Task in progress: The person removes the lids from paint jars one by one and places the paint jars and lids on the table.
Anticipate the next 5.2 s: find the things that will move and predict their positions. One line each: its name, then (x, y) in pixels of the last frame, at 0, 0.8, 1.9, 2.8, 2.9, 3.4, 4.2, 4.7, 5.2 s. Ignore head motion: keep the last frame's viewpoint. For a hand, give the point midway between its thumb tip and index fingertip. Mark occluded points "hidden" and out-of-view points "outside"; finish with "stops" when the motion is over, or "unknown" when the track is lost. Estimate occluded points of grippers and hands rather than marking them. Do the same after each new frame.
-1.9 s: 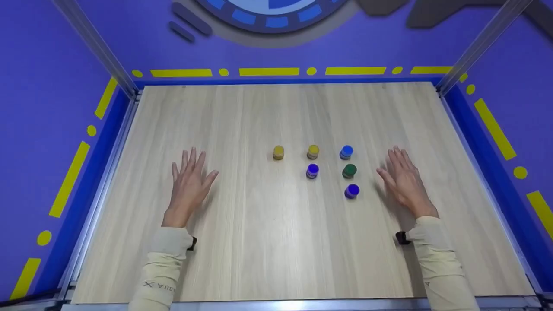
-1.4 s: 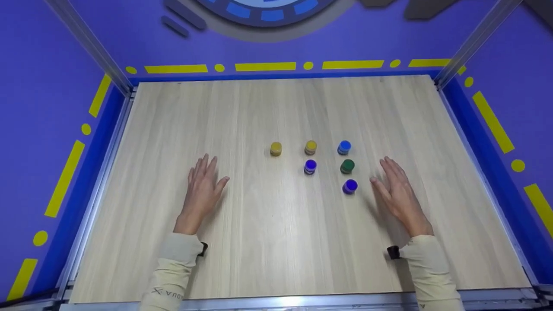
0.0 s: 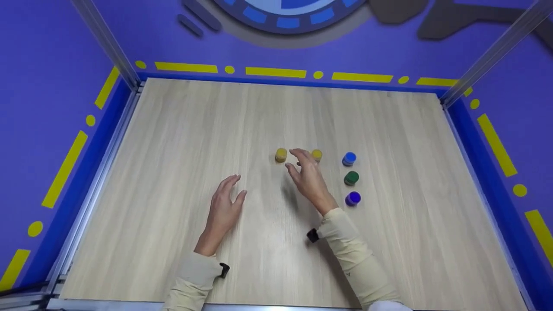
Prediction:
yellow paint jar: (281, 156) (281, 156) (268, 183) (262, 199) stops
yellow jar lid: (281, 153) (281, 153) (268, 179) (262, 197) stops
left hand: (246, 186) (251, 185) (259, 190) (266, 201) (266, 203) (270, 208) stops
right hand: (291, 160) (284, 156) (270, 186) (266, 201) (265, 203) (266, 210) (266, 204) (270, 200) (266, 205)

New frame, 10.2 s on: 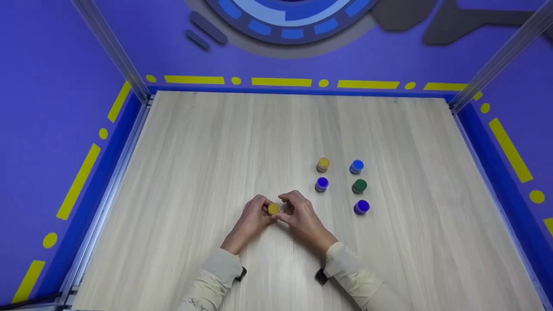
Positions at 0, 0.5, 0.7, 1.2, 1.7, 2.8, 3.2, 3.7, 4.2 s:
yellow jar lid: (274, 208) (274, 208) (274, 208) (274, 208) (274, 209) (274, 209) (274, 209) (273, 203) (290, 199)
right hand: (279, 210) (274, 214) (274, 214) (274, 214) (274, 213) (275, 214) (276, 215) (275, 209) (290, 203)

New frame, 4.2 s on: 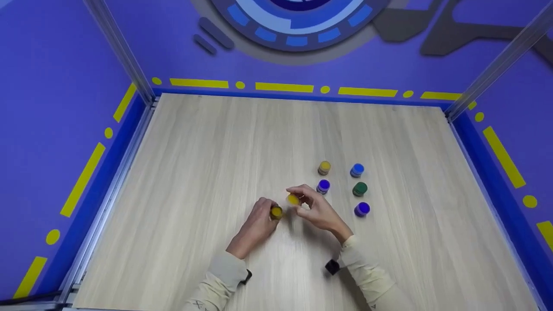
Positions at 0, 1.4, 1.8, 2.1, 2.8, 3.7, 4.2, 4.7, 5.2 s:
yellow paint jar: (276, 212) (250, 186) (239, 177) (234, 172) (225, 162) (221, 155) stops
yellow jar lid: (293, 200) (294, 200) (295, 200) (295, 199) (295, 195) (296, 191) (288, 176) (280, 160) (271, 146)
left hand: (281, 216) (255, 191) (245, 182) (240, 177) (231, 167) (227, 160) stops
right hand: (293, 203) (296, 203) (298, 201) (299, 200) (300, 197) (299, 192) (292, 179) (282, 163) (273, 150)

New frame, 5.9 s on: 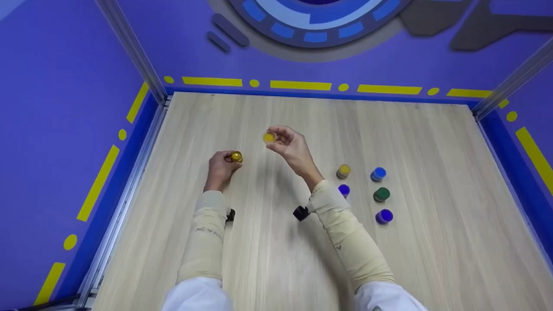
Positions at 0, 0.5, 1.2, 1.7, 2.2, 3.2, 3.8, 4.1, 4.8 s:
yellow jar lid: (269, 137) (259, 143) (251, 158) (250, 160) stops
right hand: (271, 142) (260, 147) (253, 162) (253, 163) (251, 164) (259, 162) (270, 180) (283, 195) (338, 207)

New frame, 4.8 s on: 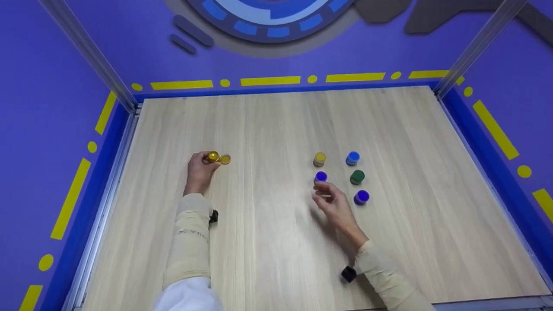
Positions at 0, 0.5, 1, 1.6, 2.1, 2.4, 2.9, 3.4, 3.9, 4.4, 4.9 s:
purple paint jar with lid: (321, 178) (321, 178) (321, 178) (318, 180) (313, 186) (310, 190) (301, 201) (292, 211) (289, 218) (284, 221) (282, 224)
left hand: (219, 163) (219, 162) (220, 163) (219, 163) (213, 164) (206, 167) (230, 188) (271, 212) (282, 219) (287, 225) (285, 227)
right hand: (317, 193) (334, 186) (327, 181) (320, 182) (315, 188) (312, 193) (302, 205) (293, 215) (289, 222) (287, 224) (285, 228)

